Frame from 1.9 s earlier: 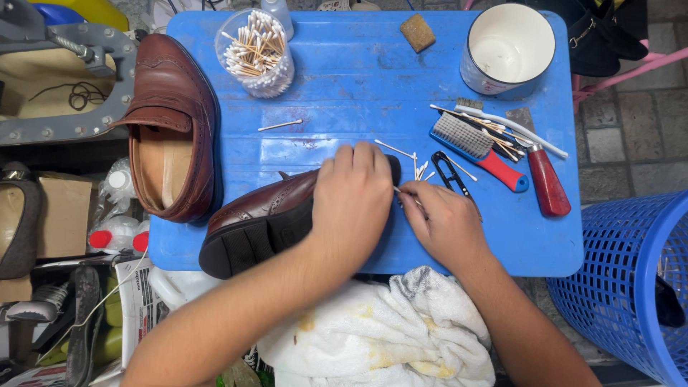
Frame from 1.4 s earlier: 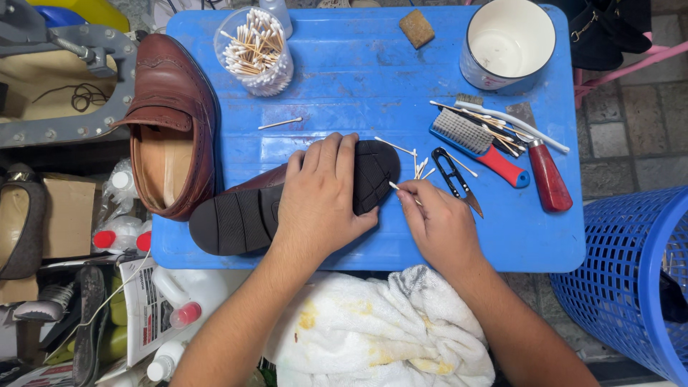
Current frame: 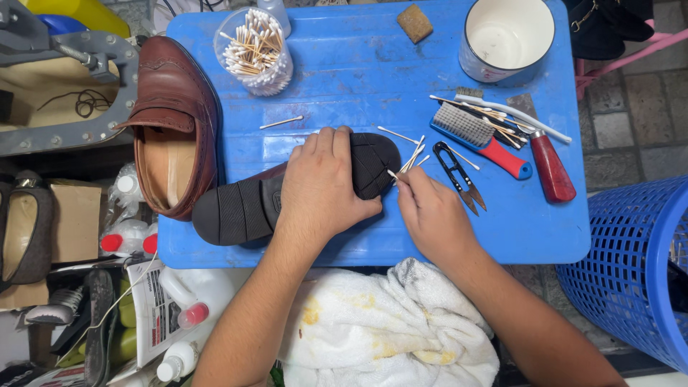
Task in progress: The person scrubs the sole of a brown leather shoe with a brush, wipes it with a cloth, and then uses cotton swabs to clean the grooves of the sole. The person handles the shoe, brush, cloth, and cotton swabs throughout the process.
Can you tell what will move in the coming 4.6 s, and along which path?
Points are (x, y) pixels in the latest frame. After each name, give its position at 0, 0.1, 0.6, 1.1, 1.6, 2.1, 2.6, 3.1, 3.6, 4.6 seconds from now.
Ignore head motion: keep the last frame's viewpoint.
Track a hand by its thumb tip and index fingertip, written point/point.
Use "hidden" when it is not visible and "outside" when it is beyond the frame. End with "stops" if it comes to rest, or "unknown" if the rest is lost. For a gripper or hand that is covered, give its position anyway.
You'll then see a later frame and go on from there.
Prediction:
brown leather loafer with black sole: (296, 191) (294, 191) (292, 189) (291, 191) (290, 193) (290, 191) (292, 191) (293, 187) (292, 191) (296, 206)
cotton swab: (400, 181) (407, 188) (398, 184) (380, 159) (370, 145) (366, 137) (395, 183) (398, 185) (385, 167) (465, 153)
left hand: (371, 202)/(343, 134) (371, 202)/(344, 137) (369, 201)/(342, 141) (368, 201)/(341, 135) (369, 202)/(342, 135) (369, 199)/(341, 131) (369, 201)/(341, 133) (370, 201)/(341, 137) (368, 201)/(341, 132) (364, 225)/(330, 149)
right hand: (398, 187)/(403, 181) (405, 193)/(409, 188) (398, 191)/(401, 186) (380, 166)/(389, 164) (371, 150)/(378, 146) (366, 145)/(373, 142) (396, 192)/(398, 184) (400, 194)/(402, 189) (385, 176)/(392, 172) (447, 134)/(452, 135)

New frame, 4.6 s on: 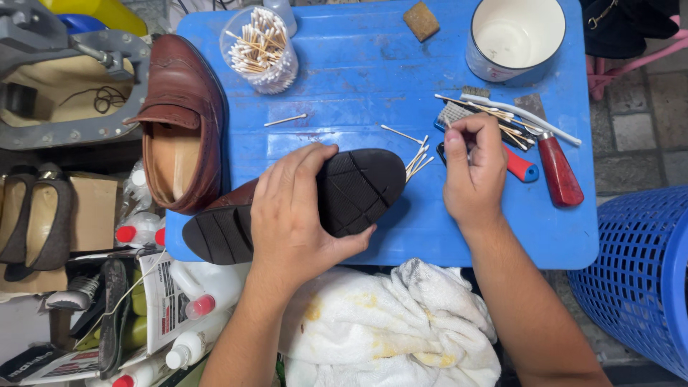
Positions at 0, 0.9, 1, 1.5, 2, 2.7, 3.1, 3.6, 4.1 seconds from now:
brown leather loafer with black sole: (296, 207) (291, 191) stops
cotton swab: hidden hidden hidden hidden (405, 175) (511, 24) (503, 33) (450, 93) (397, 197)
left hand: (365, 227)/(329, 151) (370, 196)/(338, 119) (370, 197)/(338, 121) (370, 198)/(336, 121) (350, 209)/(308, 129) (356, 202)/(312, 130) (358, 202)/(310, 128) (360, 206)/(310, 123) (362, 207)/(312, 127)
right hand: (451, 135)/(456, 135) (442, 132)/(453, 119) (453, 125)/(461, 116) (507, 112)/(510, 98) (412, 185)/(405, 176) (533, 13)/outside (512, 23)/(514, 15) (471, 108)/(470, 87) (392, 200)/(394, 193)

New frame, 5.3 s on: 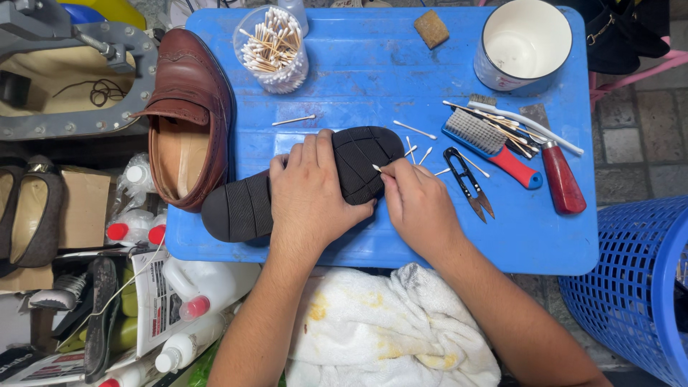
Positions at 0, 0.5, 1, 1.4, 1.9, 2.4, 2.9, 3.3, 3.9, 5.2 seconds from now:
cotton swab: (384, 173) (371, 161) (353, 139) (356, 146) (358, 151) (407, 150) (399, 193) (390, 187) (352, 138) hidden
left hand: (367, 205)/(326, 133) (366, 202)/(323, 131) (365, 205)/(324, 134) (364, 202)/(323, 133) (364, 205)/(322, 133) (365, 200)/(325, 133) (367, 202)/(324, 133) (367, 200)/(324, 133) (367, 206)/(325, 136) (351, 223)/(308, 148)
right hand: (385, 180)/(388, 176) (370, 164)/(375, 160) (352, 143)/(359, 140) (359, 152)/(367, 149) (359, 153)/(366, 149) (412, 139)/(408, 151) (396, 199)/(402, 193) (389, 193)/(393, 190) (354, 145)/(362, 143) (436, 188)/(440, 181)

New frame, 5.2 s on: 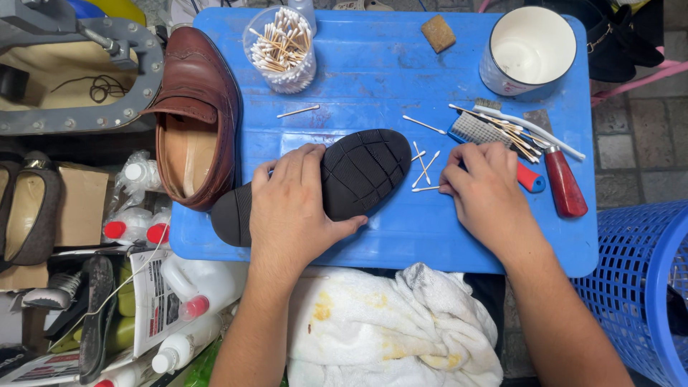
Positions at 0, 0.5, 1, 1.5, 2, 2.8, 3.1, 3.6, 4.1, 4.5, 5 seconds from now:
brown leather loafer with black sole: (312, 189) (322, 198) (335, 192) (335, 187) (331, 185) (331, 184) (333, 174) (331, 165) stops
cotton swab: (429, 188) (465, 166) (477, 162) (475, 160) (481, 158) (483, 162) (481, 163) hidden hidden hidden hidden
cotton swab: hidden hidden (423, 219) (423, 219) (423, 219) (423, 219) (423, 219) (417, 218) (432, 192) (442, 185) hidden
left hand: (360, 222)/(319, 147) (361, 242)/(333, 162) (369, 238)/(345, 159) (369, 234)/(344, 151) (362, 235)/(330, 148) (367, 232)/(334, 148) (372, 219)/(341, 137) (324, 213)/(290, 124) (310, 210)/(225, 162) stops
right hand: (443, 189)/(447, 182) (469, 168)/(472, 159) (479, 168)/(484, 163) (477, 169)/(483, 164) (479, 166)/(488, 162) (480, 168)/(489, 163) (483, 169)/(492, 163) (430, 224)/(427, 209) (442, 195)/(434, 184) (450, 190)/(436, 172) (398, 223)/(394, 208)

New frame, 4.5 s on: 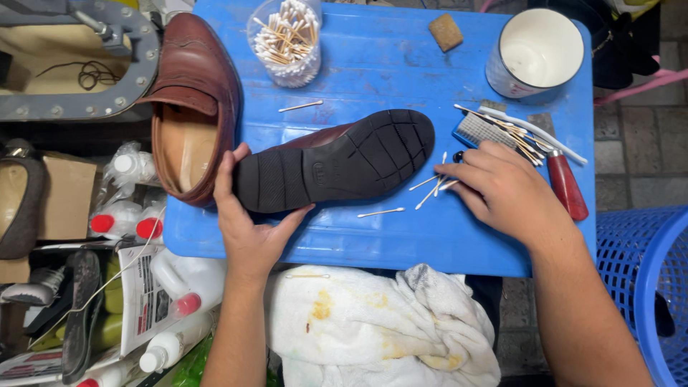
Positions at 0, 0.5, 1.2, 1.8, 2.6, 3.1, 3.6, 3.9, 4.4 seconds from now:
brown leather loafer with black sole: (333, 162) (335, 161) (335, 160) (331, 174) (345, 177) (355, 174) (353, 169) (362, 162) (361, 170)
left hand: (311, 204)/(224, 153) (312, 204)/(226, 151) (310, 204)/(223, 152) (311, 218)/(237, 164) (316, 240)/(261, 180) (331, 238)/(269, 212) (321, 230)/(287, 207) (324, 231)/(304, 215) (318, 236)/(285, 228)
right hand: (453, 190)/(439, 171) (399, 223)/(396, 207) (541, 137)/(550, 118) (401, 196)/(387, 120) (404, 158)/(409, 109) (406, 186)/(448, 91) (431, 167)/(465, 103) (436, 162)/(472, 92) (444, 168)/(460, 84)

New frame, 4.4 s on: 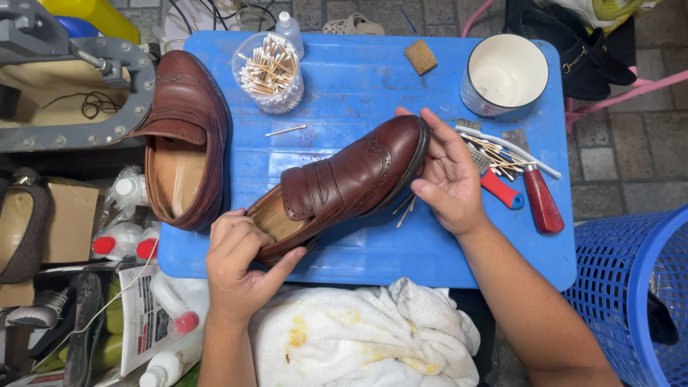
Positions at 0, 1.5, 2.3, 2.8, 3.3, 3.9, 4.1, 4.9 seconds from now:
brown leather loafer with black sole: (339, 188) (342, 172) (342, 184) (342, 187) (346, 183) (359, 178) (353, 178) (356, 162)
left hand: (303, 251)/(271, 245) (357, 197)/(360, 175) (364, 203)/(373, 189) (368, 209)/(376, 197) (371, 202)/(376, 185) (298, 217)/(286, 186) (299, 251)/(245, 179) (312, 215)/(287, 173)
right hand: (414, 184)/(425, 108) (408, 182)/(437, 127) (411, 170)/(435, 122) (414, 162)/(434, 121) (424, 154)/(436, 117) (419, 149)/(433, 123) stops

